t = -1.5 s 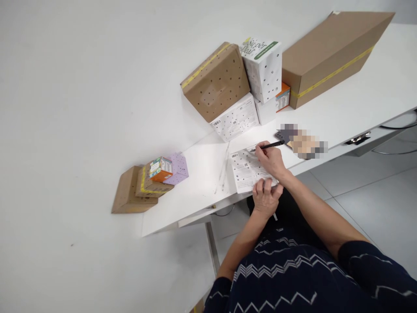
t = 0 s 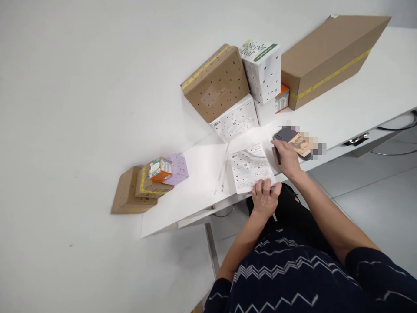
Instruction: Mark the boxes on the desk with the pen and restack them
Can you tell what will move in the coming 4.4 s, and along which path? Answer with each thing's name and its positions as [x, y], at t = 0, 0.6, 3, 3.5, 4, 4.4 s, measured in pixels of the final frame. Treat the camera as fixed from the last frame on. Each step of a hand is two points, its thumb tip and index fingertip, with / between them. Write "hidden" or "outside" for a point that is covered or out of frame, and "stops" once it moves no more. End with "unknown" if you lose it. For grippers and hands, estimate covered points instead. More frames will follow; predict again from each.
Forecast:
black pen: [277, 153] [269, 156] stops
smartphone: [297, 143] [295, 142] [252, 174] [252, 174] [268, 159] [300, 135]
small white dotted box: [251, 169] [251, 167] hidden hidden hidden [222, 168]
right hand: [274, 149]/[270, 143] [286, 147]/[293, 132] [261, 167]/[240, 169] [261, 165]/[240, 166] [276, 151]/[257, 153] [291, 142]/[300, 131]

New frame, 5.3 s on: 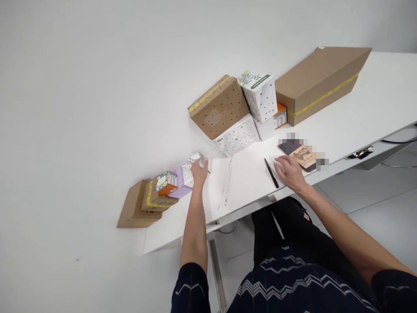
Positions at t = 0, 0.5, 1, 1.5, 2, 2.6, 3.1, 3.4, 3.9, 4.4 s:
brown dotted box with yellow tape: [219, 108] [218, 106] [224, 149] [241, 181] [240, 181] [241, 182] [234, 179] [236, 176] stops
left hand: [205, 159]/[202, 158] [191, 110]/[200, 117] [194, 166]/[198, 155] [222, 208]/[218, 199] [214, 200]/[217, 196] [214, 199]/[218, 196] [217, 204]/[213, 197] [227, 204]/[220, 199] [211, 208]/[208, 203] [235, 194]/[237, 185]

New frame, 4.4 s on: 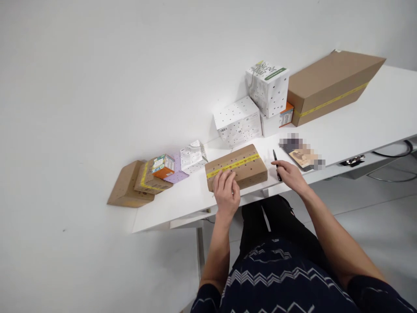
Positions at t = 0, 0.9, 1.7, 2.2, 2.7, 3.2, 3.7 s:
black pen: [277, 165] [255, 132] [243, 138] [246, 136] [275, 142] [264, 160] [265, 161]
left hand: [234, 182]/[237, 174] [242, 170]/[237, 160] stops
right hand: [277, 168]/[271, 164] [242, 140]/[243, 140] [237, 147]/[238, 151] [238, 146]/[239, 150] [267, 148]/[269, 153] [267, 160]/[272, 159] [290, 157]/[300, 148]

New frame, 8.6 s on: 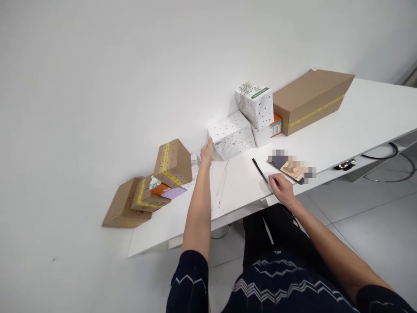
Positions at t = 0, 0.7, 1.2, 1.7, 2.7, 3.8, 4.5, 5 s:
black pen: [260, 170] [260, 170] [260, 170] [260, 170] [260, 170] [259, 171] [279, 152] [265, 145]
white Super Meal avocado box: [231, 136] [226, 155] [225, 180] [224, 180] [224, 182] [225, 181] [231, 174] [231, 173]
left hand: [210, 137]/[213, 145] [218, 174]/[212, 168] [199, 204]/[208, 199] unknown
right hand: [271, 178]/[268, 179] [250, 166]/[251, 154] [256, 190]/[253, 182] [249, 179]/[247, 173] [254, 182]/[251, 175] [263, 181]/[265, 180] [271, 162]/[273, 162] [246, 153]/[243, 153]

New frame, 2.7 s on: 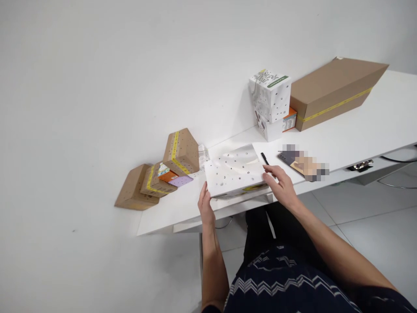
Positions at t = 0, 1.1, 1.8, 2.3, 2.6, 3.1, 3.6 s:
black pen: [267, 162] [269, 165] [293, 146] [283, 134] [264, 138] [256, 139] [256, 138]
white Super Meal avocado box: [235, 171] [237, 170] [243, 163] [243, 162] [240, 162] stops
left hand: [208, 191]/[207, 182] [223, 195]/[216, 183] [244, 183]/[241, 171] [253, 180]/[250, 168] [252, 179]/[250, 170] stops
right hand: [264, 175]/[260, 167] [272, 175]/[273, 175] [282, 156]/[284, 156] [261, 143]/[256, 142] [248, 148]/[249, 150] [246, 151]/[247, 154] [246, 151]/[247, 155]

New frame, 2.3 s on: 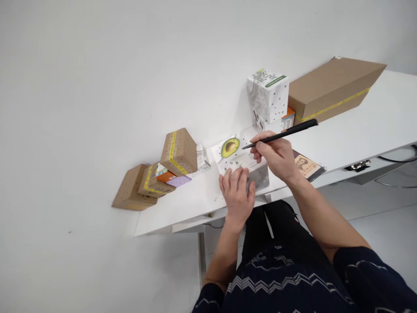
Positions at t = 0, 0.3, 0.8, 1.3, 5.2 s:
black pen: [280, 135] [261, 138] [253, 139] [253, 139] [268, 169]
smartphone: [304, 165] [304, 165] [304, 165] [304, 165] [249, 185]
right hand: [258, 144]/[254, 143] [245, 148]/[247, 151] [244, 152]/[244, 155] [243, 152]/[244, 155] [256, 168]/[232, 173]

